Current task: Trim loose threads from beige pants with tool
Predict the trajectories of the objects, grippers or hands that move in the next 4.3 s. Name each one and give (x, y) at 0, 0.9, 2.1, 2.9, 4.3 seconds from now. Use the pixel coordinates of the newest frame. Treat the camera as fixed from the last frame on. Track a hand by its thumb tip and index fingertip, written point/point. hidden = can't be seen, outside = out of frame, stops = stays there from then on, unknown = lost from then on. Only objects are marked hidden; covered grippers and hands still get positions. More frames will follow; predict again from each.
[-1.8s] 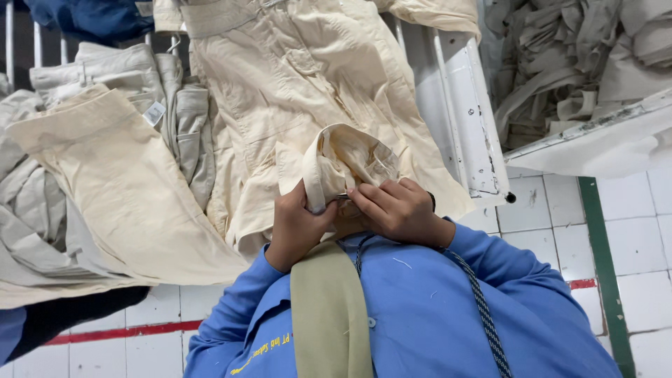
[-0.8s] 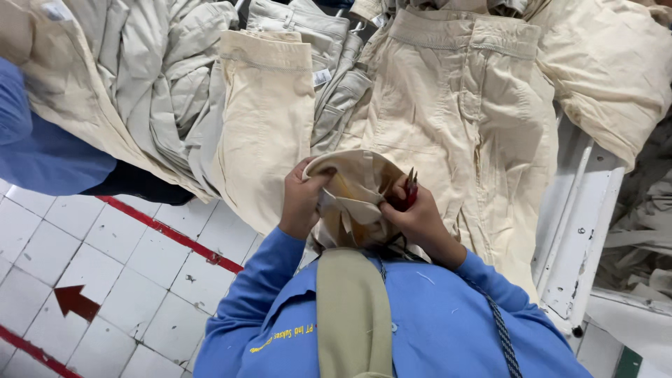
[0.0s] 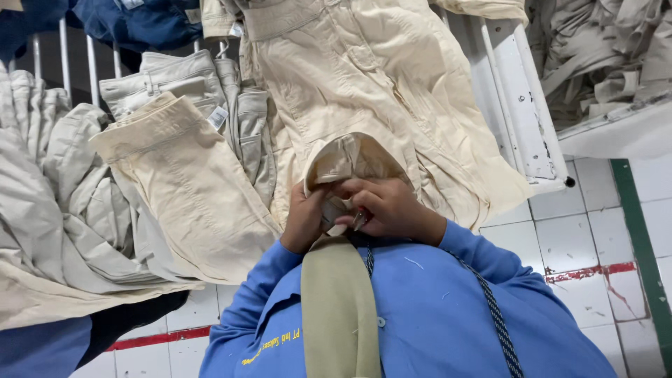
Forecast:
beige pants: (346, 173) (342, 178) (349, 190) (345, 183) (348, 182)
red thread snips: (360, 219) (385, 195) (445, 254) (394, 212) (400, 216)
left hand: (329, 179)/(331, 179) (350, 190)/(339, 179) (344, 192)/(342, 183) (371, 197)/(356, 177) (370, 198)/(354, 176)
right hand: (339, 217)/(369, 214) (363, 181)/(366, 178) (407, 251)/(411, 250) (381, 214)/(385, 197) (367, 222)/(381, 211)

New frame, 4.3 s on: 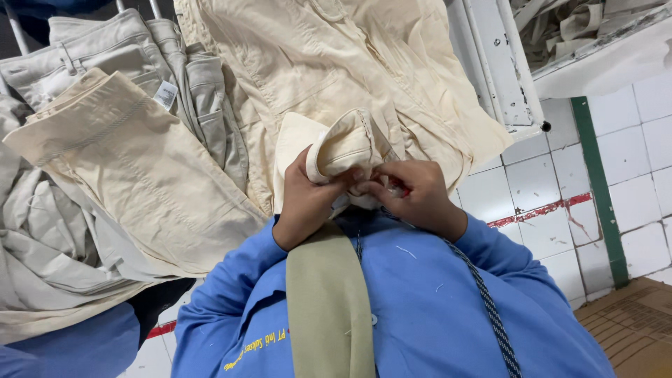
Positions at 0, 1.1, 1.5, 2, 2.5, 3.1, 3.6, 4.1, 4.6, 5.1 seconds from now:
red thread snips: (397, 187) (395, 181) (400, 172) (409, 180) (418, 134) (404, 187) (404, 186) (391, 203) (382, 182) (373, 182)
left hand: (362, 170)/(339, 147) (342, 148)/(335, 134) (342, 150)/(357, 149) (334, 161)/(337, 147) (345, 180)/(347, 163) (345, 178)/(349, 168) (347, 180)/(352, 168) (332, 152)/(344, 146) (321, 153)/(362, 161) (313, 150)/(358, 160)
right hand: (362, 198)/(375, 183) (371, 174)/(383, 175) (372, 171)/(385, 170) (375, 163)/(376, 158) (404, 146)/(400, 124) (380, 186)/(382, 175) (384, 187)/(386, 175) (368, 211)/(374, 186) (365, 178)/(367, 176) (349, 184)/(352, 174)

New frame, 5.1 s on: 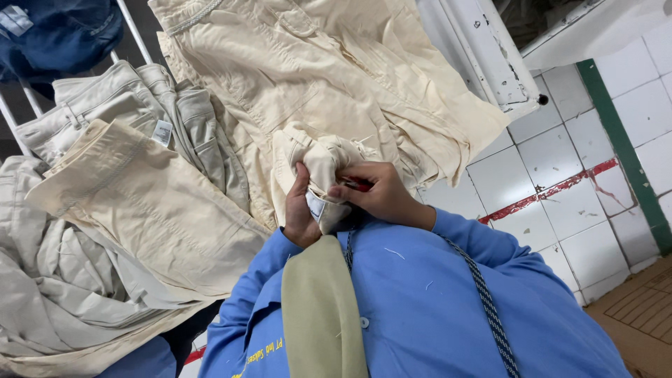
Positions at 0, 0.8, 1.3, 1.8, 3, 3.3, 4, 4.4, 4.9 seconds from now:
beige pants: (320, 168) (327, 174) (325, 168) (324, 170) (323, 171) (326, 173) (336, 181) (342, 142) (286, 193)
red thread snips: (357, 184) (395, 135) (378, 190) (381, 185) (378, 187) (394, 189) (398, 156) (432, 83) (322, 211)
left hand: (298, 162)/(342, 164) (340, 193)/(336, 175) (349, 200)/(332, 165) (352, 200)/(335, 164) (351, 200)/(333, 168) (349, 199)/(334, 171) (317, 189)/(325, 160) (283, 165)/(296, 156) (277, 190)/(286, 182)
right hand: (333, 189)/(335, 179) (375, 134)/(371, 142) (369, 194)/(372, 178) (360, 194)/(366, 175) (359, 194)/(369, 180) (370, 207)/(368, 174) (370, 159)/(381, 167) (413, 75)/(421, 86) (309, 208)/(299, 201)

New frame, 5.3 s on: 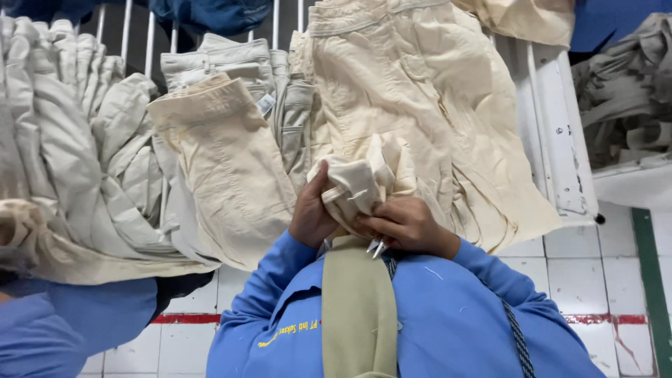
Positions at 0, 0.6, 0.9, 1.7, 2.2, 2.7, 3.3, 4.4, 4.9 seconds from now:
red thread snips: (378, 247) (410, 203) (405, 203) (389, 191) (393, 191) (397, 195) (415, 188) (387, 189) (402, 189)
left hand: (325, 164)/(352, 162) (371, 209)/(353, 175) (374, 211)/(360, 181) (364, 202)/(349, 162) (369, 204)/(352, 162) (371, 205)/(355, 165) (367, 206)/(351, 164) (362, 217)/(361, 197) (358, 180)/(359, 177)
right hand: (371, 237)/(360, 221) (379, 202)/(381, 184) (380, 188)/(380, 195) (378, 198)/(387, 181) (382, 198)/(393, 183) (384, 205)/(392, 185) (418, 200)/(401, 168) (371, 189)/(372, 183) (380, 203)/(390, 182)

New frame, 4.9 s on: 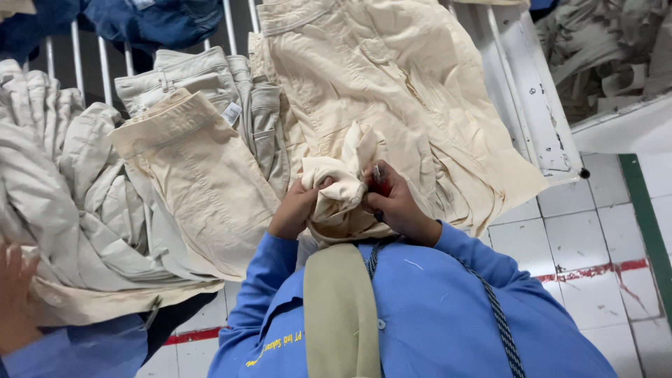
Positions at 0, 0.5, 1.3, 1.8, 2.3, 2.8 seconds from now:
beige pants: (340, 191) (347, 200) (347, 179) (356, 195) (356, 199) (337, 194)
red thread snips: (379, 181) (411, 171) (457, 158) (444, 193) (448, 193) (320, 187)
left hand: (334, 178)/(336, 175) (313, 255)/(312, 257) (256, 200)/(245, 176) (297, 244)/(277, 226) (305, 202)/(295, 195) (292, 184)/(289, 185)
right hand: (360, 198)/(366, 176) (359, 181)/(353, 185) (457, 143)/(457, 157) (443, 196)/(441, 195) (439, 193)/(437, 178) (319, 194)/(317, 178)

